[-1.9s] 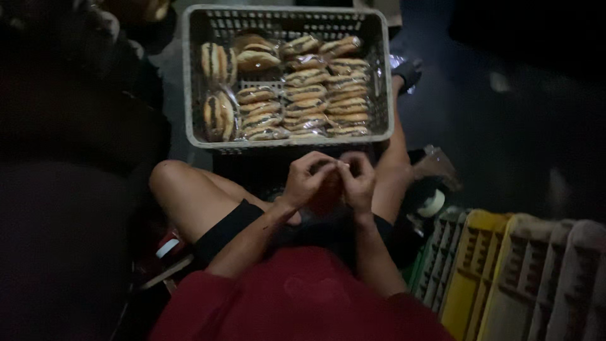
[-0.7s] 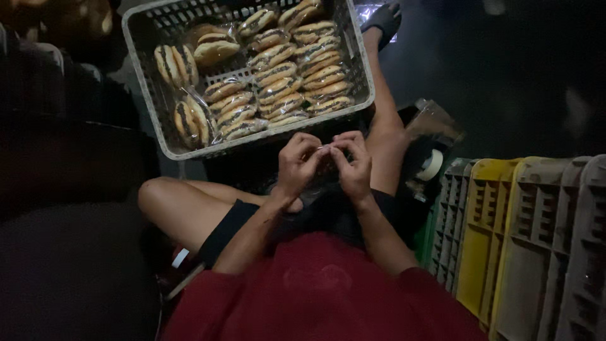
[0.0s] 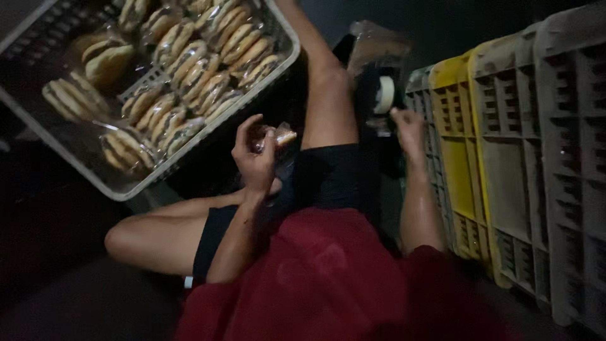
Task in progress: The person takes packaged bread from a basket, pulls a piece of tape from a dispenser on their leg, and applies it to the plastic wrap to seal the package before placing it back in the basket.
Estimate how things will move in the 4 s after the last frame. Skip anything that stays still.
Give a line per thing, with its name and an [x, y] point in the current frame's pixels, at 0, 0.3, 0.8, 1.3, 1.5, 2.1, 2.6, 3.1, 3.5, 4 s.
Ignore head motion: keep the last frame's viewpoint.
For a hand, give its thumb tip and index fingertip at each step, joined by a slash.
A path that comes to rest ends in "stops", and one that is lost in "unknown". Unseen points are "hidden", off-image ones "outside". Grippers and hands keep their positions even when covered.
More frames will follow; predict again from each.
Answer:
plastic-wrapped filled bun: [272, 139] [293, 138] [287, 143] [283, 146] [271, 141] [133, 70] [138, 81] [132, 76] stops
plastic-wrapped filled bun: [110, 65] [110, 65] [110, 65] [110, 65] [110, 65] [110, 65] [110, 65] [101, 53] [143, 109] [233, 143]
left hand: [273, 130]/[264, 116] [292, 128]/[287, 116] [281, 132]/[277, 120] [266, 137]/[260, 128] [246, 135]/[240, 126] [113, 66]/[89, 50] [141, 69]/[107, 59] [133, 88]/[121, 81] [127, 114]/[137, 104] [202, 153]/[191, 112]
right hand: [396, 108]/[399, 117] [384, 107]/[386, 109] [376, 125]/[377, 130] [278, 137]/[279, 116] [262, 149]/[257, 135] [208, 92]/[203, 82] [94, 28]/[82, 10] [100, 41]/[96, 32] [172, 157]/[163, 146] [230, 115]/[230, 113]

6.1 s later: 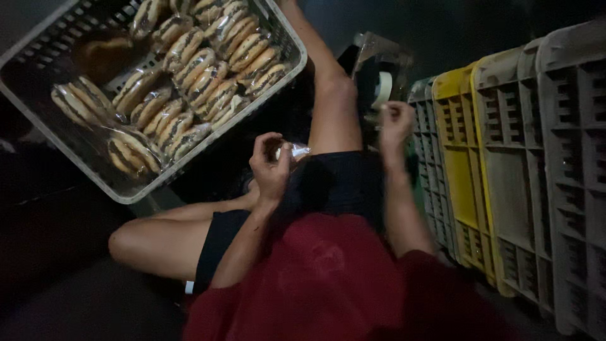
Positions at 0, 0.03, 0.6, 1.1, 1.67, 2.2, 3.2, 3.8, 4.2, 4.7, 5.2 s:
plastic-wrapped filled bun: [289, 153] [289, 153] [290, 148] [271, 144] [84, 39] [119, 65] stops
plastic-wrapped filled bun: [104, 55] [104, 55] hidden hidden hidden [105, 48] [258, 150] [259, 178] [270, 183] [262, 171] [279, 168]
left hand: [287, 142]/[281, 134] [286, 142]/[280, 134] [281, 139]/[274, 130] [250, 138]/[239, 125] [88, 38]/[56, 28] [84, 57]/[55, 30] [219, 184]/[217, 139] [246, 181]/[247, 169] [244, 161]/[246, 156] [240, 156]/[233, 144] [262, 152]/[265, 147]
right hand: [377, 109]/[379, 111] [379, 109]/[382, 115] [344, 142]/[344, 139] [261, 145]/[257, 135] [207, 89]/[215, 86] [208, 89]/[211, 87] [262, 117]/[262, 126] [259, 152]/[253, 154] [260, 164]/[263, 165] [257, 153]/[255, 150] [276, 148]/[278, 150]

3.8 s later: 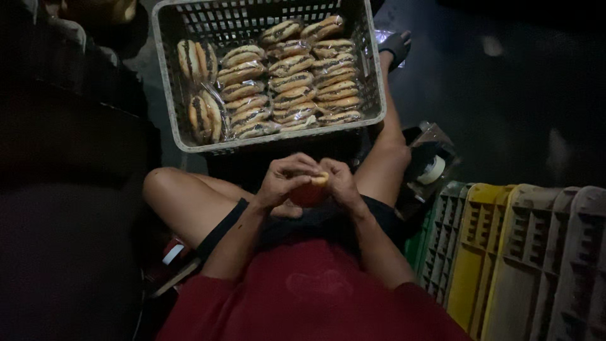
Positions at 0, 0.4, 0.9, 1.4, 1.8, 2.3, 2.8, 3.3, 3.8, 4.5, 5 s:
plastic-wrapped filled bun: [309, 189] [320, 195] [319, 181] [339, 185] [349, 179] [343, 170] [326, 170] [300, 130] [233, 28] [235, 33] [235, 33]
plastic-wrapped filled bun: [187, 62] [187, 62] [187, 62] [187, 62] [187, 62] [187, 62] [187, 62] [187, 62] [187, 62] [283, 89] [332, 156]
left hand: [311, 179]/[318, 170] [314, 165]/[318, 162] [315, 159]/[314, 147] [331, 166]/[335, 164] [345, 172]/[345, 163] [341, 165]/[340, 155] [320, 159]/[320, 152] [302, 128]/[291, 103] [240, 20]/[236, 18] [262, 98]/[260, 89] [278, 148]/[295, 125]
right hand: [325, 166]/[317, 166] [329, 173]/[330, 175] [329, 163]/[329, 161] [343, 169]/[344, 172] [432, 190]/[428, 196] [389, 196]/[389, 194] [327, 177]/[332, 163] [318, 106]/[321, 109] [299, 98]/[305, 102] [307, 85]/[298, 90] [331, 134]/[325, 142]

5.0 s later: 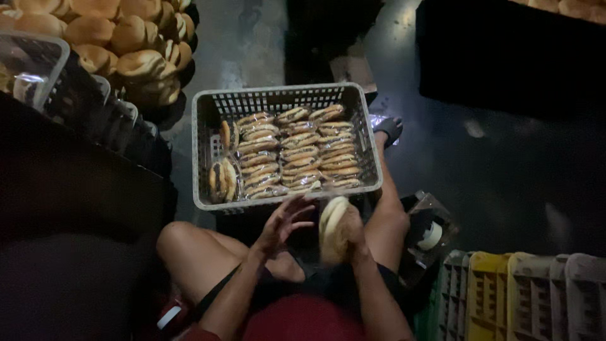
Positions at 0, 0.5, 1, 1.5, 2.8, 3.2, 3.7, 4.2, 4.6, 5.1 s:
plastic-wrapped filled bun: [335, 228] [313, 239] [316, 251] [320, 236] [329, 256] [332, 248] [323, 244] [242, 148] [213, 128] [223, 141]
plastic-wrapped filled bun: [227, 134] [227, 134] [227, 134] [227, 134] [227, 134] [227, 134] [227, 134] [227, 134] [255, 155] [295, 184]
left hand: [285, 218]/[302, 197] [310, 222]/[318, 220] [316, 219]/[318, 215] [319, 221]/[317, 210] [335, 233]/[336, 230] [332, 229]/[333, 222] [317, 225]/[314, 216] [248, 151]/[223, 134] [236, 121]/[223, 119] [288, 188]/[284, 174]
right hand: [334, 207]/[329, 215] [325, 223]/[322, 227] [326, 225]/[326, 228] [328, 222]/[326, 220] [431, 270]/[426, 272] [399, 277]/[399, 278] [326, 236]/[329, 227] [307, 180]/[310, 182] [305, 181]/[308, 180] [309, 166]/[297, 173]

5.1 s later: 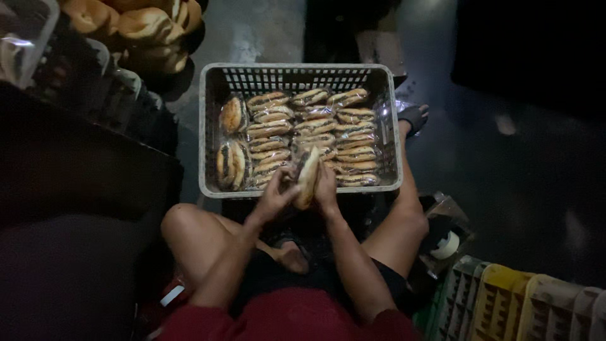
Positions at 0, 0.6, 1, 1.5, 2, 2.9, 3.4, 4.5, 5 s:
plastic-wrapped filled bun: [307, 177] [325, 230] [321, 244] [327, 249] [336, 245] [349, 253] [335, 233] [232, 116] [232, 116]
plastic-wrapped filled bun: [225, 164] [225, 164] [225, 164] [225, 164] [225, 164] [225, 164] [225, 164] [296, 197] [327, 234]
left hand: [300, 187]/[296, 171] [324, 225]/[328, 216] [316, 220]/[323, 220] [332, 225]/[332, 216] [340, 232]/[342, 233] [352, 236]/[352, 227] [338, 235]/[331, 206] [296, 201]/[288, 177] [327, 228]/[330, 211]
right hand: [323, 161]/[310, 167] [349, 210]/[341, 221] [332, 230]/[335, 228] [342, 229]/[344, 227] [349, 233]/[349, 236] [401, 278]/[401, 281] [337, 230]/[340, 226] [311, 177]/[304, 184] [349, 212]/[342, 217]

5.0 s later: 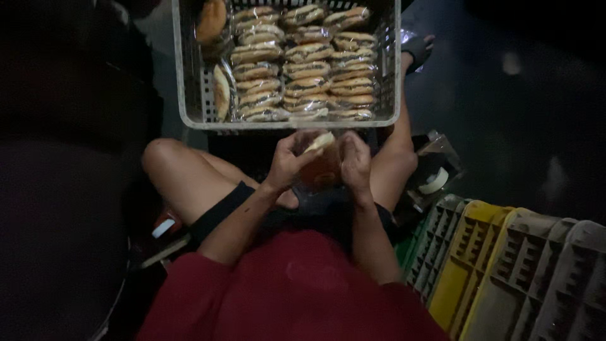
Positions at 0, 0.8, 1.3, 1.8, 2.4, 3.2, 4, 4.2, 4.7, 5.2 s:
plastic-wrapped filled bun: [320, 161] [332, 179] [343, 170] [353, 185] [351, 182] [323, 126] [222, 80] [221, 92] stops
plastic-wrapped filled bun: [222, 92] [222, 92] [222, 92] [222, 92] [222, 92] [218, 88] [205, 104] [254, 118] [307, 150] [307, 164]
left hand: [321, 152]/[325, 135] [340, 158]/[343, 150] [350, 157]/[347, 155] [364, 172]/[366, 164] [354, 166]/[356, 158] [239, 62]/[227, 61] [154, 94]/[155, 89] [230, 106]/[233, 90] [299, 133]/[301, 119] [311, 143]/[316, 129]
right hand: [345, 137]/[337, 143] [346, 151]/[351, 150] [356, 155]/[355, 157] [421, 208]/[420, 211] [369, 177]/[368, 174] [318, 130]/[328, 111] [224, 69]/[225, 69] [258, 94]/[263, 98] [332, 121]/[327, 129] [321, 146]/[321, 142]

